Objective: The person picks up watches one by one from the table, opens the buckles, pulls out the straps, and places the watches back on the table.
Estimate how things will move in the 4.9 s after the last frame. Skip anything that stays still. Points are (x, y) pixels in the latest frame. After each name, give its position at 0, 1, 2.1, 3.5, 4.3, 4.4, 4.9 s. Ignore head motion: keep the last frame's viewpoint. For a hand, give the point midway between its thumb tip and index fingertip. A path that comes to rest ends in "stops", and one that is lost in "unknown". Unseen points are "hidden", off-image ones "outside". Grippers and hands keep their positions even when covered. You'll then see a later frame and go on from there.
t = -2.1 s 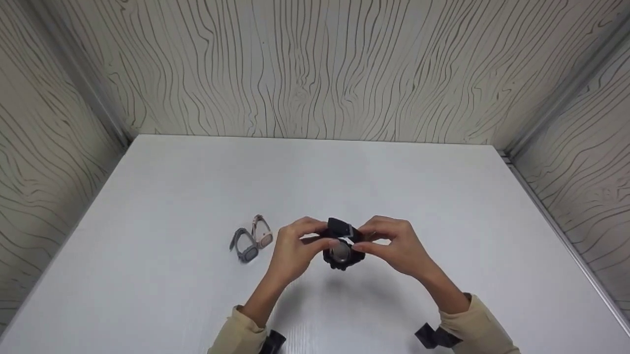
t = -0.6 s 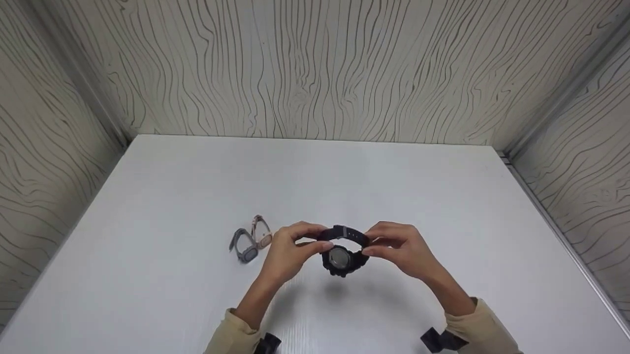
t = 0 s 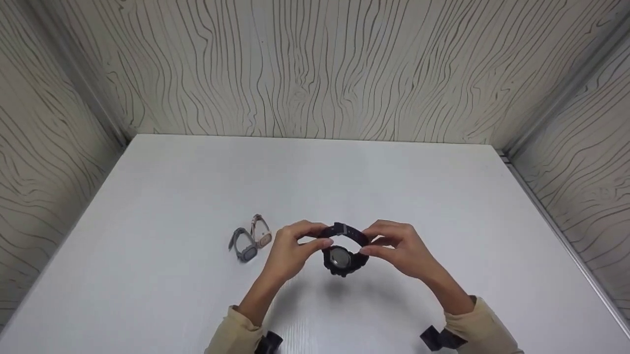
black sports watch: hidden (335, 262) (347, 254) (352, 242) stops
left hand: (339, 243) (329, 238) (330, 234) (330, 228) (327, 231) (325, 229) (301, 223)
right hand: (367, 254) (373, 242) (372, 248) (380, 244) (386, 236) (387, 233) (379, 226)

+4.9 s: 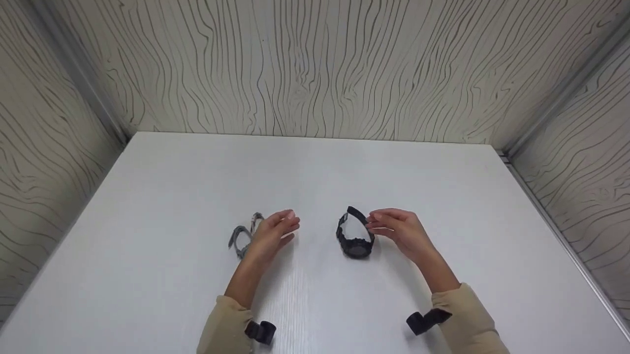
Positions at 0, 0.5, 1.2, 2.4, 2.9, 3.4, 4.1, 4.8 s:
left hand: (301, 222) (267, 225) (239, 237) (236, 248) (237, 249) stops
right hand: (379, 224) (362, 225) (329, 239) (300, 259) (282, 261) (272, 261) stops

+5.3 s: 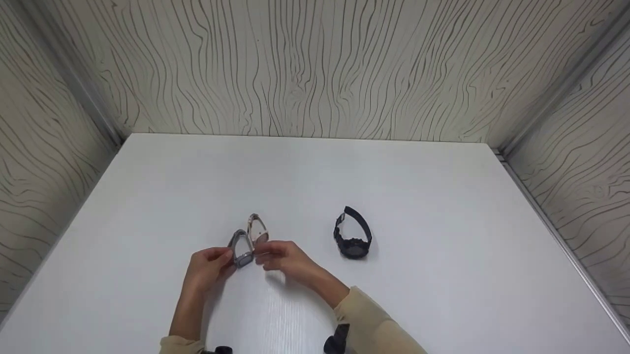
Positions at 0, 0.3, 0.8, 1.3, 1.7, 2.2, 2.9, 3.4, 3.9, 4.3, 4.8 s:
blue-gray strap watch: (241, 250) (241, 247) (251, 237) (283, 225) (305, 227) (318, 231) (328, 233) (328, 230) (330, 230) (328, 228) (328, 225)
left hand: (241, 261) (243, 261) (251, 250) (283, 238) (305, 240) (319, 244) (329, 245) (324, 238) (329, 235) stops
right hand: (267, 266) (268, 265) (274, 249) (304, 235) (324, 237) (337, 242) (346, 243) (345, 240) (345, 238) (346, 237) (342, 228)

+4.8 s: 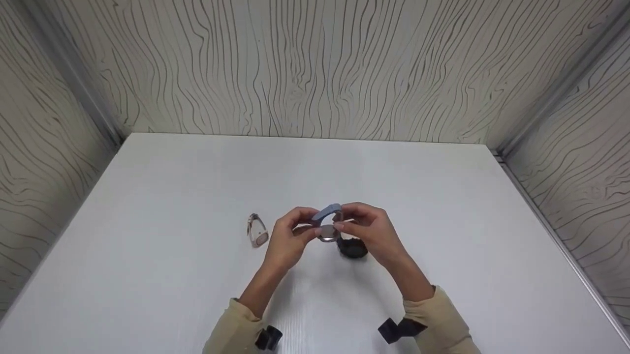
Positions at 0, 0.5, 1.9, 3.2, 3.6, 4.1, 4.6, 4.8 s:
blue-gray strap watch: (328, 224) (328, 227) (328, 230) (326, 234) stops

